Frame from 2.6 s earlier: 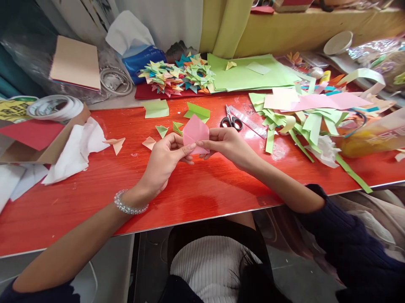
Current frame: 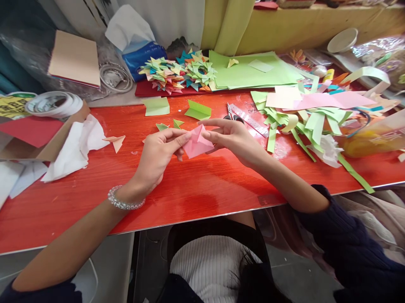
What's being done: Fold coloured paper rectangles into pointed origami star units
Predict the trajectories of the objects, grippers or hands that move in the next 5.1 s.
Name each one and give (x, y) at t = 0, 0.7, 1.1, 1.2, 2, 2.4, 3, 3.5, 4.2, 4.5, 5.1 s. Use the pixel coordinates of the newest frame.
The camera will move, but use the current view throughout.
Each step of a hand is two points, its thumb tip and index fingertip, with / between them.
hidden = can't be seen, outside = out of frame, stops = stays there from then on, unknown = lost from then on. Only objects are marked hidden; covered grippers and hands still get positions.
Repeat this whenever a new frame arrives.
pink origami paper: (197, 142) (197, 150) (197, 157) (196, 158) (200, 144) (199, 147) (199, 148) (199, 142) (199, 142) (198, 140) (202, 140)
left hand: (193, 135)/(194, 139) (196, 140)/(196, 146) (199, 140)/(196, 145) (197, 138)/(195, 146) (204, 147)/(200, 147) (205, 152)/(197, 155) (206, 153)/(194, 158) (206, 156)/(200, 158) (199, 141)/(194, 144) (197, 141)/(192, 142) (192, 137)/(199, 136)
right hand: (200, 135)/(195, 128) (195, 150)/(199, 154) (194, 155)/(200, 159) (194, 156)/(199, 160) (195, 145)/(205, 151) (197, 148)/(204, 153) (195, 150)/(207, 154) (196, 144)/(208, 151) (197, 142)/(201, 145) (201, 137)/(200, 136) (209, 134)/(202, 135)

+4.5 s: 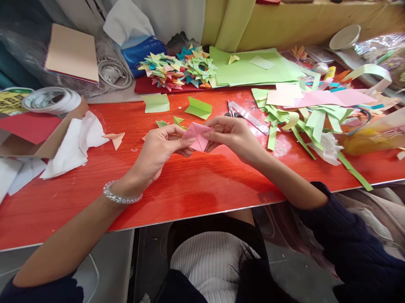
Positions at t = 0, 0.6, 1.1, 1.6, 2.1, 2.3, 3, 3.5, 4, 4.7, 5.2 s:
pink origami paper: (198, 136) (202, 137) (199, 137) (195, 143) (194, 141) (191, 150) (196, 138) (190, 149) (198, 135) stops
left hand: (197, 137)/(193, 139) (192, 133)/(199, 132) (189, 132)/(196, 125) (191, 132)/(189, 130) (184, 123)/(190, 134) (192, 132)/(191, 140) (193, 134)/(191, 128) (194, 136)/(193, 137) (195, 138)/(197, 127) (192, 136)/(195, 127) (191, 136)/(195, 130)
right hand: (201, 134)/(201, 133) (209, 131)/(202, 132) (197, 139)/(194, 136) (187, 151)/(191, 156) (188, 151)/(191, 157) (187, 162)/(193, 169) (199, 133)/(209, 137) (195, 141)/(197, 142) (202, 132)/(204, 130) (204, 132)/(202, 127) (205, 131)/(199, 130)

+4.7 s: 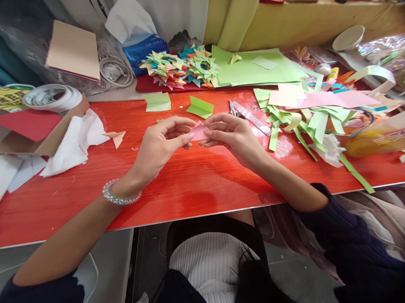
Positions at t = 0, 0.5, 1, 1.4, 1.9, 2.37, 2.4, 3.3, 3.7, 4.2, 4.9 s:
pink origami paper: (199, 132) (199, 133) (199, 131) (198, 133) (198, 136) (197, 143) (197, 144) (196, 144) (192, 148) (198, 141) (194, 136)
left hand: (194, 136)/(197, 127) (193, 135)/(197, 130) (196, 132)/(196, 128) (197, 135)/(198, 132) (200, 137)/(200, 135) (203, 145)/(197, 151) (204, 146)/(197, 153) (199, 134)/(196, 144) (195, 140)/(187, 153) (199, 148)/(209, 131) (199, 140)/(201, 137)
right hand: (206, 132)/(204, 126) (208, 131)/(201, 130) (208, 132)/(202, 133) (202, 133)/(198, 132) (201, 133)/(201, 143) (200, 134)/(202, 142) (200, 135)/(202, 142) (195, 145)/(195, 154) (190, 155)/(190, 159) (199, 144)/(196, 152) (202, 138)/(196, 132)

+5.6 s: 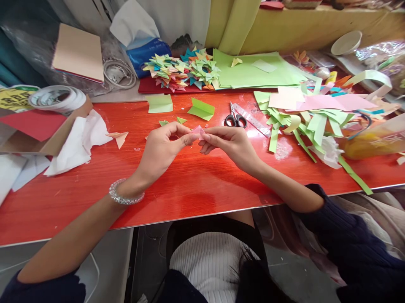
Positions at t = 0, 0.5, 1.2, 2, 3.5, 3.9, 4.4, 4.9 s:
pink origami paper: (199, 132) (197, 136) (197, 147) (195, 149) (138, 129) stops
pale green origami paper: (159, 104) (159, 104) (159, 104) (159, 104) (159, 104) (162, 87) (213, 115) (213, 131)
left hand: (200, 136)/(195, 138) (201, 137)/(198, 137) (199, 137)/(198, 145) (202, 139)/(194, 140) (141, 114)/(143, 114) (158, 83)/(159, 85) (198, 121)/(193, 127) (198, 125)/(201, 112)
right hand: (204, 135)/(198, 139) (199, 144)/(197, 144) (197, 150)/(203, 160) (196, 153)/(201, 162) (207, 128)/(202, 144) (203, 131)/(201, 139) (214, 121)/(205, 119) (216, 117)/(208, 124)

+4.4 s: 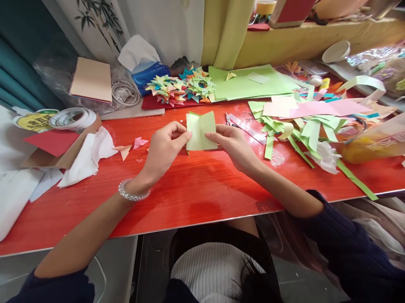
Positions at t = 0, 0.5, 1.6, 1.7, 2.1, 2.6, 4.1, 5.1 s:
pale green origami paper: (201, 131) (202, 145) (209, 156) (206, 156) (206, 159) (207, 155) (200, 163) (193, 135)
left hand: (192, 135)/(188, 140) (191, 138)/(195, 126) (199, 151)/(207, 141) (200, 145)/(205, 140) (205, 148)/(202, 156) (207, 149)/(201, 153) (203, 158)/(193, 163) (180, 129)/(180, 133)
right hand: (206, 134)/(199, 132) (207, 130)/(201, 136) (205, 134)/(206, 144) (205, 135)/(205, 143) (202, 139)/(203, 146) (201, 140)/(204, 147) (195, 150)/(205, 159) (206, 129)/(201, 141)

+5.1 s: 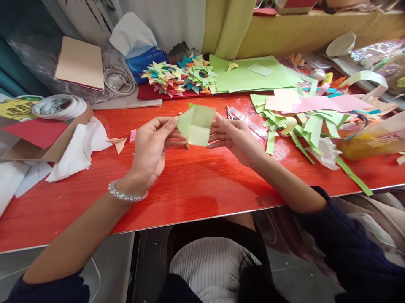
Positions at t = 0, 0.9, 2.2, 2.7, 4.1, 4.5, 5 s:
pale green origami paper: (197, 125) (203, 139) (204, 159) (198, 148) (203, 138) (204, 141) (205, 149)
left hand: (181, 120)/(180, 125) (196, 130)/(197, 135) (204, 147)/(199, 151) (194, 133)/(191, 137) (198, 132)/(197, 129) (198, 134)/(199, 128) (202, 133)/(204, 138)
right hand: (210, 119)/(203, 134) (210, 130)/(200, 121) (201, 153)/(195, 146) (205, 141)/(204, 144) (205, 133)/(200, 131) (208, 132)/(202, 129) (209, 135)/(202, 135)

